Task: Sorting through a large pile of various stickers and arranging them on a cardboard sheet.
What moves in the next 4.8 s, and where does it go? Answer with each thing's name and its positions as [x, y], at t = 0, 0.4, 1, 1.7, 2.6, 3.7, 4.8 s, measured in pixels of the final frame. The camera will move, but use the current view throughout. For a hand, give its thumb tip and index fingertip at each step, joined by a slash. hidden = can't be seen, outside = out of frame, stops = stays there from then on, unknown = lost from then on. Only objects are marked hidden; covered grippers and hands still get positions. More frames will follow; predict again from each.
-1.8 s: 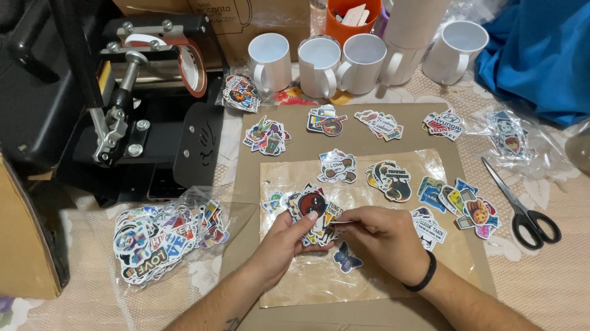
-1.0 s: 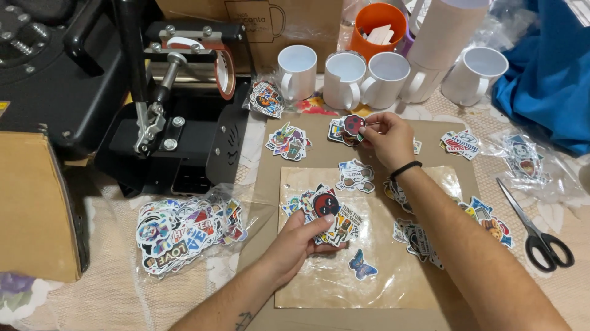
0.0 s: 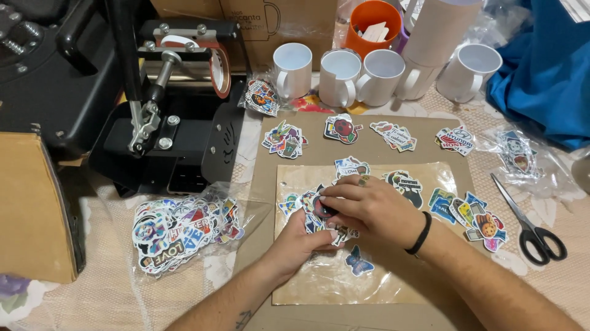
handheld bunch of assorted stickers: [319, 217] [328, 214] [319, 207] [320, 207] [321, 209] [297, 194] [276, 184]
red and black Deadpool sticker: [326, 208] [343, 128] [348, 133] stops
Tung Tung Sahur character sticker: [342, 234] [346, 223] [341, 217] [413, 187] stops
round yellow and white yin-yang sticker: hidden [331, 218] [328, 211] [332, 214] [338, 223] [379, 204] [364, 221]
green Bombardino Crocodilo sticker: hidden hidden hidden hidden hidden [319, 197] [297, 185]
black oval sticker with pale circle: hidden hidden [314, 200] [312, 201] [320, 206] [289, 191] [265, 182]
left hand: [335, 232]/[330, 212] [332, 234]/[324, 216] [331, 225]/[330, 209] [331, 221]/[318, 212] [321, 214]/[316, 219] [310, 206]/[305, 192] [286, 196]/[280, 182]
right hand: [330, 221]/[321, 201] [352, 143]/[354, 138] [346, 210]/[345, 188] [428, 180]/[422, 173] [341, 230]/[341, 214] [388, 200]/[396, 196] [375, 218]/[376, 207]

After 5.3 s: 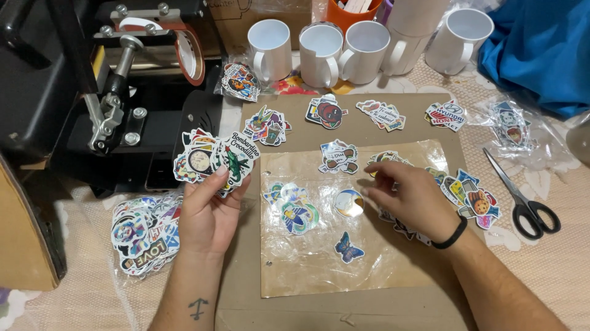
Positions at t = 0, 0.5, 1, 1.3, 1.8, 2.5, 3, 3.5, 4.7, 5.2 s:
handheld bunch of assorted stickers: [215, 160] [207, 159] [250, 170] [250, 169] [277, 182] [287, 184] [290, 187] [294, 190] [301, 194] [295, 191]
round yellow and white yin-yang sticker: [349, 203] [347, 203] [266, 125] stops
green Bombardino Crocodilo sticker: [239, 158] [230, 158] [274, 169] [277, 167] [316, 183] [315, 187] [396, 164] [402, 166] stops
black oval sticker with pale circle: [201, 161] [193, 161] [238, 169] [243, 172] [274, 177] [288, 181] [298, 186] [305, 192] [333, 192] [334, 115]
left hand: [223, 170]/[221, 152] [216, 169]/[211, 151] [260, 181]/[253, 165] [269, 176]/[263, 156] [288, 183]/[286, 168] [299, 187]/[300, 175] [305, 192]/[304, 180] [312, 200]/[309, 187] [317, 220]/[315, 196] [311, 209]/[308, 188]
right hand: [368, 191]/[368, 173] [350, 222]/[350, 198] [272, 123]/[278, 109] [283, 169]/[283, 145] [322, 185]/[315, 163] [338, 197]/[340, 167] [397, 165]/[398, 146] [397, 162]/[400, 144] [342, 193]/[332, 186] [344, 127]/[345, 120]

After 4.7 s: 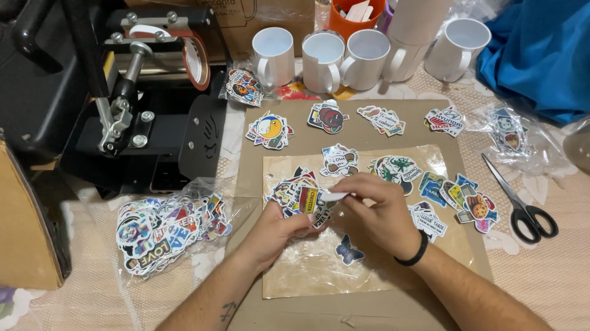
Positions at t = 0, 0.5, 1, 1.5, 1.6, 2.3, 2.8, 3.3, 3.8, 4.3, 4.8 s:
handheld bunch of assorted stickers: [301, 197] [295, 194] [295, 192] [299, 199] [298, 199] [305, 204] [310, 210] [300, 201] [256, 172] [282, 185] [310, 205]
black oval sticker with pale circle: [332, 195] [334, 121] [330, 118] [330, 118] [330, 118] [330, 118] [330, 118] [330, 118] hidden hidden hidden
red and yellow bottle sticker: [309, 200] [300, 195] [304, 193] [313, 204] [314, 205] [482, 204] [480, 209] stops
teal figure sticker with lettering: hidden hidden hidden hidden [307, 196] [317, 204] [321, 210] [356, 168] [324, 114] [329, 119] [329, 119]
green and yellow cartoon sticker with lettering: hidden hidden hidden hidden hidden hidden hidden [314, 208] [271, 174] [294, 187] [324, 212]
left hand: [316, 223]/[315, 199] [310, 212]/[308, 191] [314, 210]/[311, 187] [321, 227]/[317, 193] [318, 225]/[315, 191] [323, 227]/[318, 194] [330, 236]/[333, 203] [317, 222]/[312, 197] [277, 189]/[265, 169] [302, 204]/[296, 180] [328, 229]/[329, 198]
right hand: [341, 197]/[331, 190] [344, 132]/[344, 126] [320, 183]/[309, 173] [315, 205]/[315, 194] [317, 205]/[322, 199] [490, 202]/[486, 193] [332, 239]/[325, 213] [377, 180]/[375, 177] [334, 119]/[338, 122] [395, 107]/[387, 105] [332, 229]/[329, 204]

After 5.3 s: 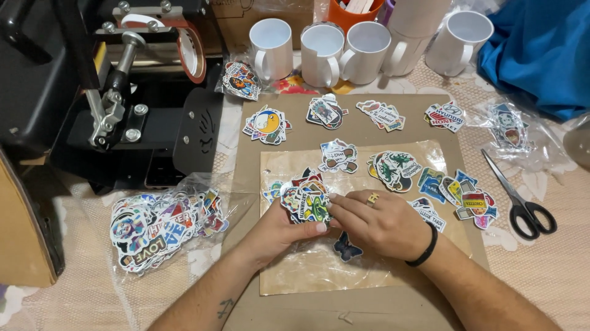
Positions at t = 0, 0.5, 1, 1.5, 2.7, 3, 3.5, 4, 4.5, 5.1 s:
green and yellow cartoon sticker with lettering: [317, 207] [422, 136] [397, 168] [397, 168] [397, 168] [397, 168] hidden hidden hidden hidden
brown character sticker with Tung Tung lettering: hidden [315, 201] [318, 204] [318, 209] [343, 198] [417, 145] [402, 166] stops
left hand: [328, 228]/[327, 197] [319, 220]/[319, 190] [315, 214]/[325, 191] [326, 226]/[332, 202] [323, 220]/[324, 199] [316, 218]/[317, 192] [320, 215]/[320, 191] [327, 227]/[324, 203] stops
right hand: [332, 218]/[331, 208] [436, 141]/[445, 156] [335, 221]/[336, 204] [332, 225]/[328, 211] [342, 212]/[341, 205] [410, 146]/[415, 155] [332, 220]/[333, 205] [338, 225]/[331, 205] [348, 224]/[338, 212] [334, 227]/[329, 205]

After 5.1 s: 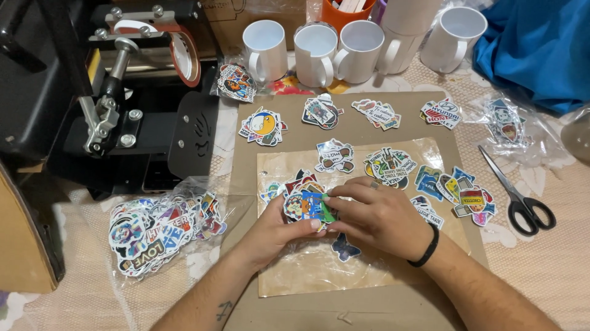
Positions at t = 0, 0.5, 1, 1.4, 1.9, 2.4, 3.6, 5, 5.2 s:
blue and green cartoon sticker: [317, 207] [321, 204] [320, 202] [324, 198] [346, 165] [289, 107] [257, 126] stops
round pale cartoon portrait sticker: [295, 207] hidden hidden hidden [306, 197] [305, 196] [308, 200] [318, 107] [317, 107]
pink drink cup sticker: hidden hidden hidden hidden [318, 209] [319, 207] hidden [305, 195] [308, 197]
left hand: [322, 226]/[320, 201] [317, 223]/[318, 200] [314, 219]/[317, 198] [302, 208]/[314, 194] [302, 217]/[308, 192] [308, 223]/[313, 195] [314, 219]/[311, 197] [307, 211]/[305, 192] [305, 214]/[304, 194]
right hand: [330, 226]/[325, 204] [339, 217]/[330, 207] [346, 211]/[337, 204] [349, 210]/[338, 205] [362, 177]/[358, 166] [295, 111]/[285, 104] [326, 209]/[314, 192] [329, 109]/[327, 109] [324, 119]/[324, 118]

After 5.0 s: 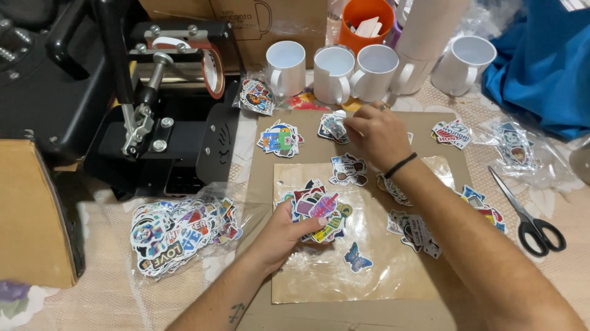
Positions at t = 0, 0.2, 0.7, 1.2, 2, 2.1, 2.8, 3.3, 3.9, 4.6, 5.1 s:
handheld bunch of assorted stickers: [319, 211] [321, 215] [321, 216] [325, 219] [323, 218] [322, 219] [322, 223] [323, 223] [317, 223] [320, 222] [323, 222]
pink drink cup sticker: [324, 206] [326, 209] [329, 210] [335, 211] [338, 217] [339, 217] [320, 223] [339, 212] [513, 220] [487, 215] [487, 215]
left hand: [325, 221]/[323, 204] [323, 224]/[321, 205] [328, 227]/[329, 206] [329, 220]/[331, 206] [326, 217]/[331, 205] [326, 217]/[328, 205] [321, 212]/[332, 210] [319, 208]/[331, 209] [310, 208]/[321, 206] [313, 211]/[322, 211] [317, 213]/[323, 215]
right hand: [347, 126]/[345, 125] [341, 135]/[341, 134] [346, 211]/[339, 192] [349, 206]/[351, 202] [354, 228]/[355, 222] [349, 228]/[355, 222] [340, 228]/[334, 222] [358, 228]/[349, 220] [518, 217]/[506, 217] [430, 257]/[429, 218] [403, 281]/[403, 226]

